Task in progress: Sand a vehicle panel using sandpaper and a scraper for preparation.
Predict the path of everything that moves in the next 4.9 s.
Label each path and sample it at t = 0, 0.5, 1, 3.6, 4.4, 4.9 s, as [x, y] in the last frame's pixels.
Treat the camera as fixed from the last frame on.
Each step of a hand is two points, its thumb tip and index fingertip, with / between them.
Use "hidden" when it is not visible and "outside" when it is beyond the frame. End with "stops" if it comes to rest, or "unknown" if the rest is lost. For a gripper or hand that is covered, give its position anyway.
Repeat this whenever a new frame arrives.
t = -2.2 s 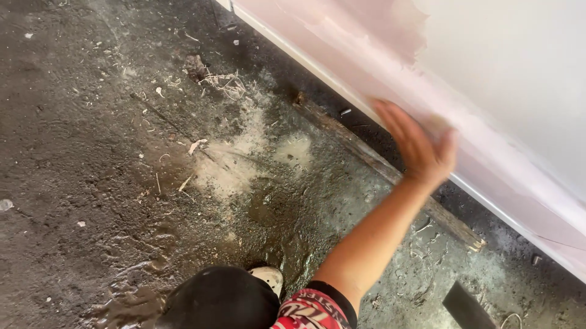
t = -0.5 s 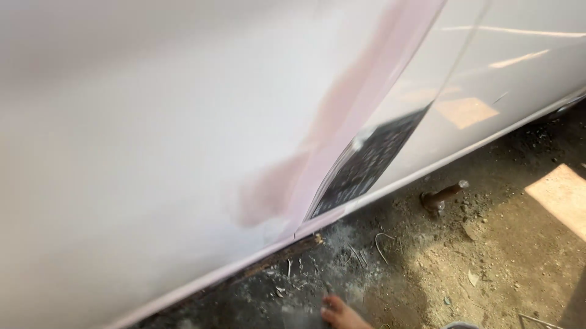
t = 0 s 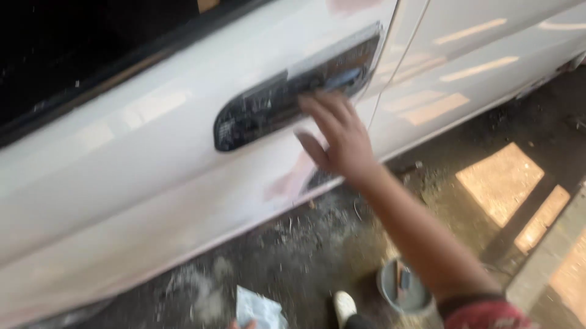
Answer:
white car door with pink filler patches: [192, 164] [174, 118] [156, 71] [317, 170] [301, 183] [301, 183]
large gray metal scraper: hidden [202, 322] [200, 316] [65, 279] outside outside
small stained metal scraper: hidden outside outside [89, 306] [59, 299] outside

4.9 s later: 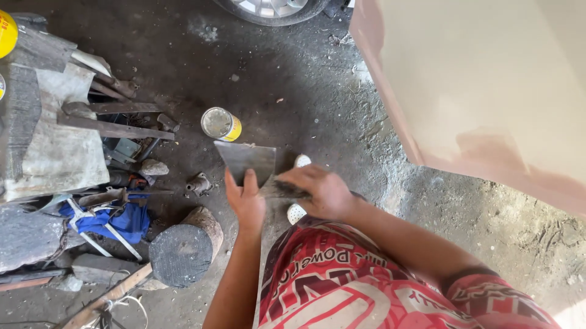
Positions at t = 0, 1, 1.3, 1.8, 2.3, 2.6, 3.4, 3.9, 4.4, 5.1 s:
large gray metal scraper: [247, 161] [253, 67] [258, 69] [276, 95] [212, 88] [233, 60] [224, 75] [226, 87] [238, 74] [226, 59]
small stained metal scraper: [286, 187] [268, 92] [224, 90] [237, 70] [236, 65] [246, 51] [231, 57] [234, 60] [242, 57] [213, 123]
left hand: [252, 171]/[241, 157] [286, 134]/[274, 100] [230, 96]/[240, 93] [237, 80]/[229, 41] [185, 52]/[249, 45] [220, 63]/[248, 49] [202, 50]/[240, 53] [218, 56]/[245, 53] [216, 63]/[247, 59] [207, 125]/[219, 107]
right hand: [298, 198]/[282, 176] [281, 103]/[277, 104] [274, 104]/[264, 104] [279, 100]/[298, 79] [222, 113]/[218, 75] [237, 85]/[241, 57] [226, 92]/[226, 59] [230, 103]/[228, 73] [247, 86]/[249, 58] [229, 71]/[234, 57]

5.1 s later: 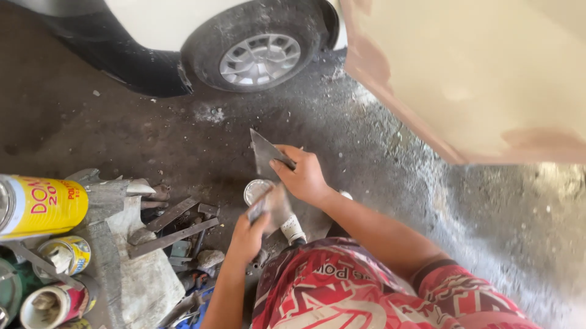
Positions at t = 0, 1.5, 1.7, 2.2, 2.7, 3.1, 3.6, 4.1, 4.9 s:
large gray metal scraper: [267, 154] [249, 231] [230, 232] [225, 227] [223, 197] [196, 185] [246, 173] [251, 178] [247, 187]
small stained metal scraper: [270, 208] [223, 207] [208, 199] [216, 186] [239, 160] [232, 165] [282, 166] [257, 164] [272, 161]
left hand: [266, 213]/[269, 191] [198, 235]/[204, 233] [202, 225]/[203, 216] [210, 211]/[204, 203] [224, 230]/[233, 213] [174, 200]/[199, 149] [223, 190]/[251, 145] [248, 200]/[253, 155] [236, 190]/[239, 178]
right hand: [274, 164]/[273, 148] [232, 212]/[239, 211] [219, 196]/[215, 200] [227, 187]/[221, 193] [246, 167]/[235, 173] [241, 178]/[231, 177] [271, 184]/[274, 143] [265, 189]/[250, 158] [272, 179]/[267, 148]

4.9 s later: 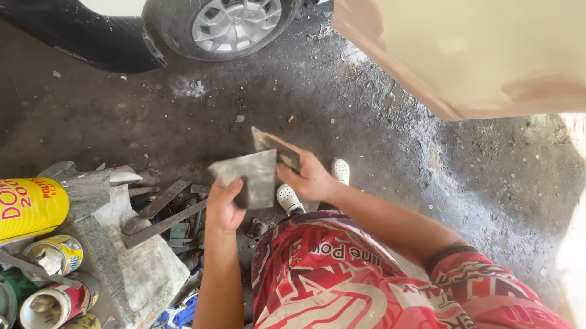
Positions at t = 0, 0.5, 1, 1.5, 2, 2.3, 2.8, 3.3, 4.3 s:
large gray metal scraper: [249, 177] [258, 171] [258, 154] [257, 180] [257, 175] [263, 169] [281, 171] [276, 130] [256, 141]
small stained metal scraper: [276, 149] [270, 179] [251, 209] [303, 110] [278, 138] [251, 161] [255, 163] [259, 166] [262, 132]
left hand: [238, 181]/[239, 169] [278, 192]/[263, 150] [275, 179]/[252, 143] [263, 195]/[260, 168] [263, 181]/[257, 154] [262, 181]/[262, 173] [285, 165]/[284, 160] [224, 166]/[231, 173] [250, 159]/[218, 123]
right hand: [277, 168]/[269, 135] [283, 196]/[258, 164] [276, 209]/[243, 188] [304, 135]/[302, 113] [297, 142]/[307, 106] [280, 169]/[270, 153] [284, 188]/[295, 180] [303, 124]/[287, 127] [266, 161]/[260, 137]

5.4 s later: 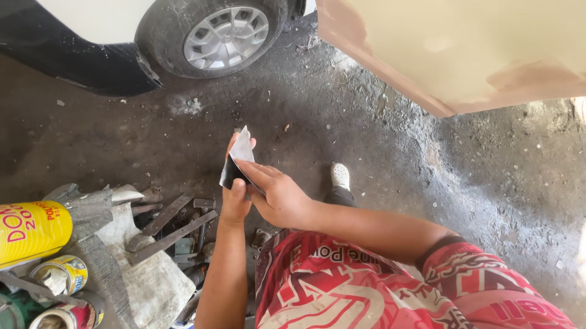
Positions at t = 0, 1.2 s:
large gray metal scraper: [238, 157] [257, 181]
small stained metal scraper: [247, 175] [277, 122]
left hand: [243, 185]/[239, 137] [261, 188]/[255, 159]
right hand: [256, 180]/[245, 150] [287, 121]/[296, 79]

